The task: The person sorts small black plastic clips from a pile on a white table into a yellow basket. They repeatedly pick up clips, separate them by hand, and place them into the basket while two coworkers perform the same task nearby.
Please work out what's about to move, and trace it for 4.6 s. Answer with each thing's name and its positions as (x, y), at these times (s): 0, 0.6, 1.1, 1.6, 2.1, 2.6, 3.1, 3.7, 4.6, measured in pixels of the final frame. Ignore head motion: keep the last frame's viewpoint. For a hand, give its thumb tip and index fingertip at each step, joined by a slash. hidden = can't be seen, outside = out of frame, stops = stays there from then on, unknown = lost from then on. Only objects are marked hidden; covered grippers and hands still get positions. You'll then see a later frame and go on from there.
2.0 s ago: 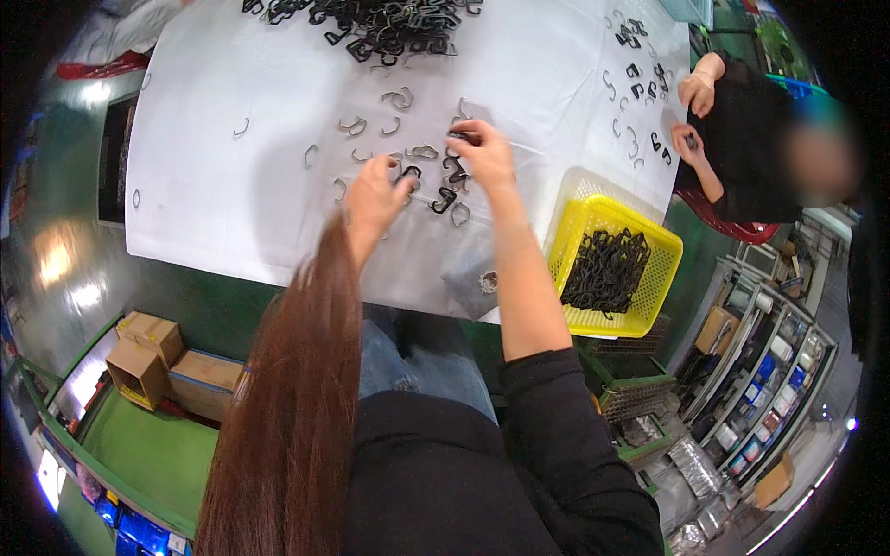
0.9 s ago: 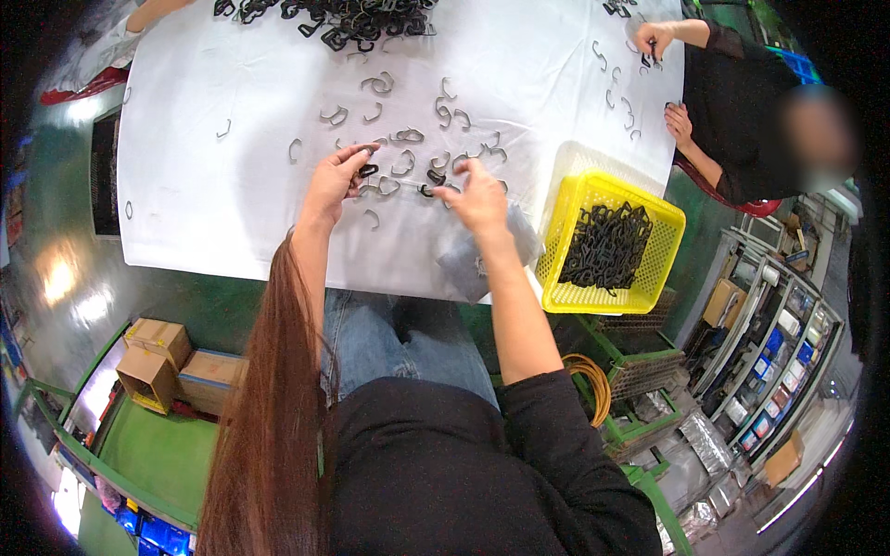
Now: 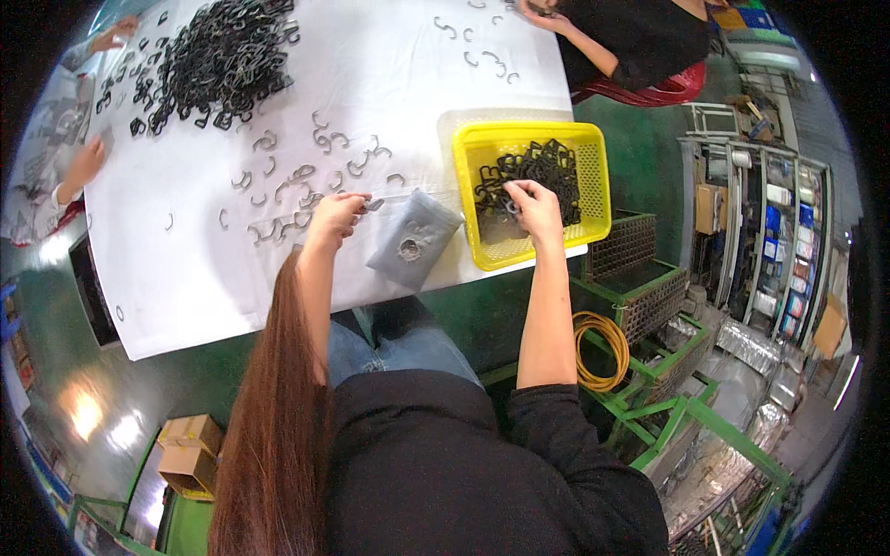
handful of black plastic clips: (367, 206) (499, 196) hidden hidden hidden hidden hidden hidden hidden
handful of black plastic clips: (512, 199) (502, 198) (540, 178) hidden hidden hidden hidden hidden hidden
bunch of grey metal hooks: (303, 181) (303, 181) (303, 181) (303, 181) (303, 181) (318, 193) (195, 233) (97, 286) hidden
left hand: (362, 201)/(369, 195) (503, 194)/(508, 186) (482, 174)/(491, 149) (345, 126)/(339, 102) (286, 176)/(275, 148) (370, 219)/(370, 191) (215, 254)/(208, 234) (107, 303)/(100, 292) (142, 199)/(149, 192)
right hand: (511, 185)/(514, 187) (510, 188)/(475, 176) (557, 167)/(539, 161) (488, 237)/(488, 232) (428, 213)/(431, 199) (334, 137)/(342, 108) (163, 207)/(161, 193) (77, 268)/(78, 264) (306, 62)/(327, 52)

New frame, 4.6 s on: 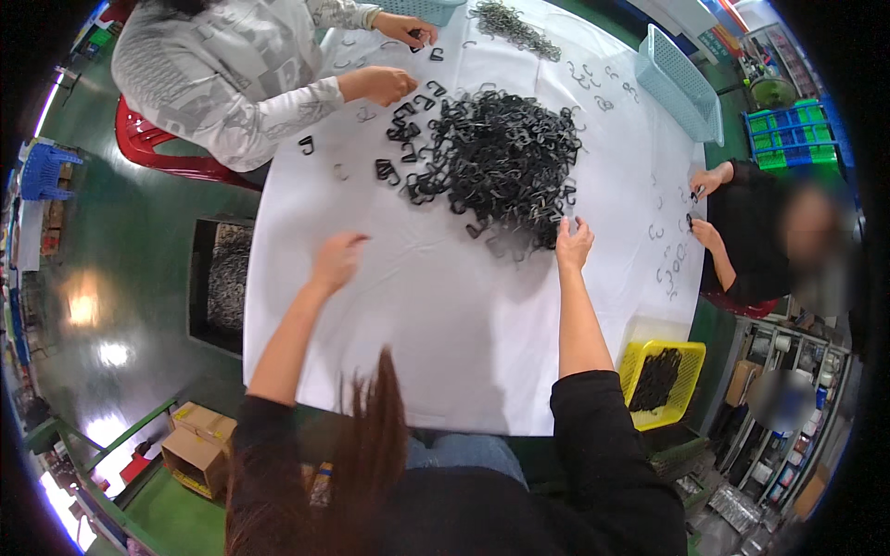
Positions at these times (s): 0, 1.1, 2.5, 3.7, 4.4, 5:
tangled cluster of black plastic clips: (535, 229) (569, 312) (543, 329) (543, 329) hidden hidden
handful of black plastic clips: hidden hidden (500, 319) (521, 321) (526, 347) (507, 362)
handful of black plastic clips: hidden hidden hidden (579, 325) (577, 357) (548, 352)
left hand: (356, 245)/(363, 239) (451, 276)/(453, 262) (504, 322)/(501, 309) (529, 321)/(514, 323) (531, 360)/(532, 345) (520, 350)/(517, 349)
right hand: (563, 217)/(577, 215) (582, 323)/(587, 308) (643, 351)/(641, 341) (572, 331)/(582, 323) (568, 354)/(569, 343) (541, 361)/(546, 354)

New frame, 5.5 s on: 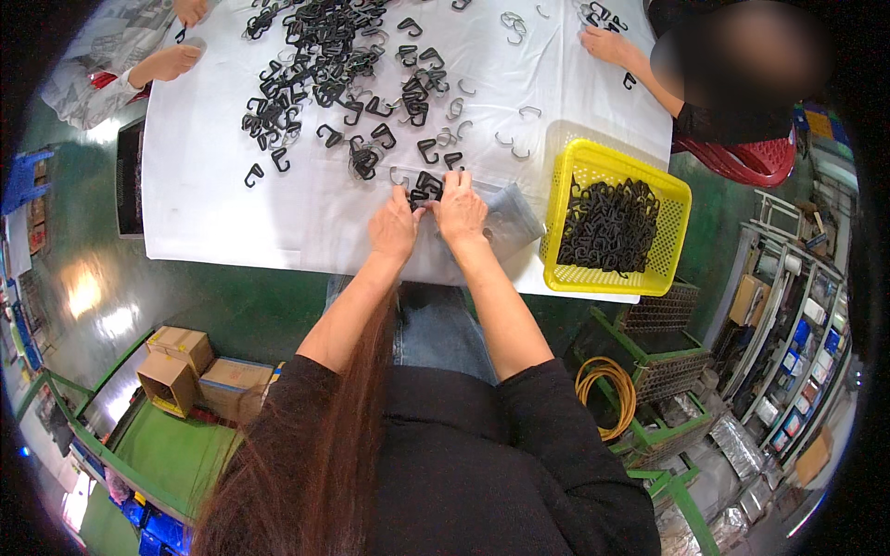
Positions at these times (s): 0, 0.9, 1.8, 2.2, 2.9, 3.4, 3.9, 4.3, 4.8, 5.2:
handful of black plastic clips: (414, 199) (375, 197) (412, 103) (393, 83) (405, 65) (396, 73) (437, 93) (439, 104) (425, 111) hidden
handful of black plastic clips: (435, 190) (418, 164) (452, 164) (457, 88) (495, 82) (456, 85) (506, 106) (462, 106) (496, 114) (642, 209)
left hand: (422, 209)/(404, 197) (379, 196)/(381, 200) (428, 121)/(413, 94) (383, 77)/(397, 83) (411, 68)/(400, 66) (416, 57)/(413, 66) (443, 85)/(444, 87) (438, 111)/(430, 99) (421, 105)/(414, 110) (575, 170)/(566, 142)
right hand: (431, 204)/(449, 181) (413, 171)/(420, 157) (443, 172)/(460, 158) (448, 80)/(458, 79) (492, 73)/(497, 72) (448, 91)/(459, 89) (514, 106)/(512, 106) (457, 112)/(466, 100) (502, 112)/(501, 117) (635, 204)/(659, 207)

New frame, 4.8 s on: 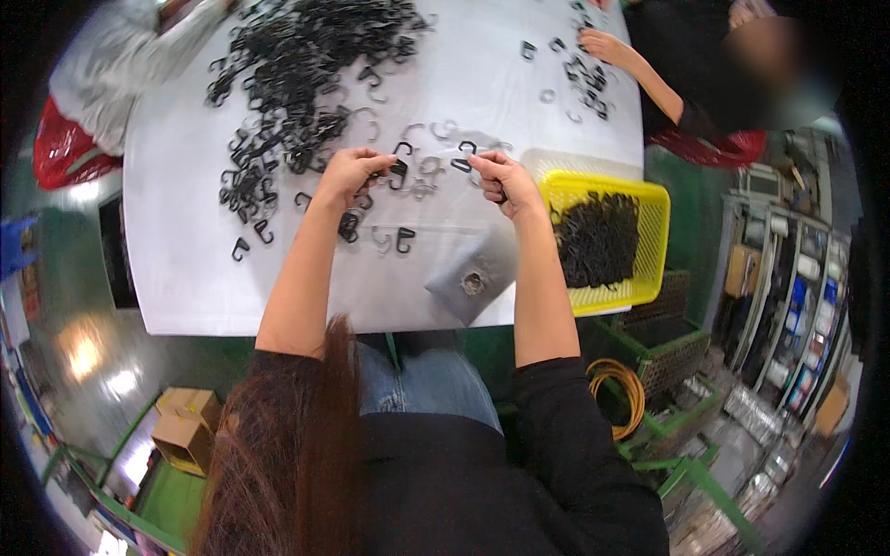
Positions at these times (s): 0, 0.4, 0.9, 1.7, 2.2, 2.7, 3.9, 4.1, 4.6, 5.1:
handful of black plastic clips: (467, 158) (621, 225) hidden hidden hidden hidden hidden hidden hidden hidden
handful of black plastic clips: hidden hidden (409, 227) (305, 198) (304, 189) (278, 234) (307, 206) (285, 214) (350, 256) (373, 229)
handful of black plastic clips: hidden hidden (400, 174) (360, 169) (339, 181) (364, 197) (358, 217) (359, 216) (402, 199) (512, 212)
left hand: (392, 160)/(386, 165) (551, 204)/(539, 176) (413, 241)/(406, 221) (315, 200)/(293, 198) (315, 190)/(297, 187) (267, 218)/(275, 212) (315, 209)/(296, 199) (283, 207)/(287, 210) (352, 263)/(335, 257) (372, 242)/(359, 239)
right hand: (473, 156)/(472, 160) (615, 222)/(638, 220) (397, 179)/(406, 160) (359, 165)/(368, 160) (337, 179)/(349, 167) (362, 193)/(378, 182) (359, 230)/(361, 210) (362, 225)/(360, 206) (406, 198)/(410, 194) (520, 216)/(521, 206)

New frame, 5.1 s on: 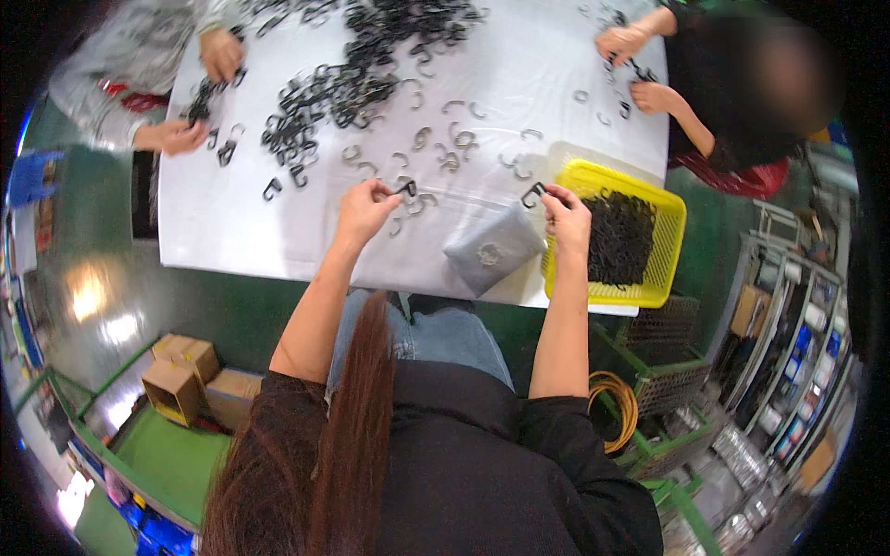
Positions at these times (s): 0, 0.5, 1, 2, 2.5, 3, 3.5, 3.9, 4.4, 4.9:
handful of black plastic clips: (535, 195) (610, 198) hidden hidden hidden hidden hidden hidden hidden hidden
handful of black plastic clips: hidden hidden (293, 145) (322, 173) (312, 181) (301, 189) (317, 183) (262, 194) (279, 190) (283, 191)
handful of black plastic clips: hidden hidden (298, 128) (387, 160) (445, 160) (370, 157) (363, 159) (344, 162) (311, 172) (312, 158)
left hand: (400, 200)/(388, 197) (481, 160)/(467, 135) (298, 158)/(292, 135) (328, 170)/(328, 156) (323, 165)/(311, 155) (288, 169)/(297, 169) (329, 187)/(310, 178) (247, 190)/(256, 185) (283, 188)/(270, 189) (291, 190)/(275, 185)
right hand: (543, 199)/(545, 191) (600, 189)/(624, 176) (311, 141)/(296, 130) (385, 161)/(403, 150) (439, 153)/(451, 160) (363, 165)/(376, 159) (372, 153)/(378, 158) (323, 160)/(332, 154) (311, 178)/(314, 158) (299, 168)/(314, 170)

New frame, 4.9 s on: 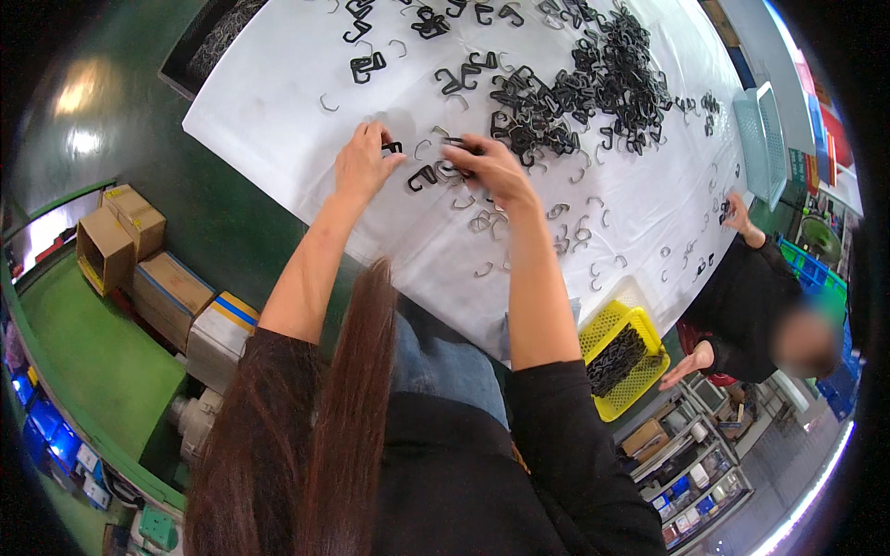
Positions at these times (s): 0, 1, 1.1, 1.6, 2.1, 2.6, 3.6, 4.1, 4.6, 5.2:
handful of black plastic clips: (389, 147) (435, 211) (460, 222) hidden hidden hidden hidden hidden hidden hidden
handful of black plastic clips: (460, 150) (495, 233) (515, 247) (639, 361) hidden hidden hidden hidden hidden hidden
handful of black plastic clips: hidden hidden hidden hidden (473, 173) (533, 197) (553, 246) (598, 365) (589, 401) (611, 357)
bunch of grey metal hooks: hidden hidden hidden (540, 237) (540, 237) (540, 237) (540, 237) (542, 229) (550, 200) (393, 153)
left hand: (399, 153)/(386, 135) (436, 216)/(425, 205) (467, 232)/(458, 220) (601, 301)/(606, 272) (462, 178)/(460, 154) (472, 164)/(468, 171) (549, 253)/(555, 234) (539, 291)/(570, 274) (591, 210)/(604, 188) (495, 203)/(508, 183)
right hand: (443, 151)/(448, 160) (486, 234)/(493, 228) (506, 252)/(514, 247) (630, 353)/(650, 351) (492, 183)/(497, 169) (529, 205)/(532, 192) (568, 228)/(548, 221) (613, 354)/(603, 358) (607, 392)/(599, 390) (604, 354)/(612, 351)

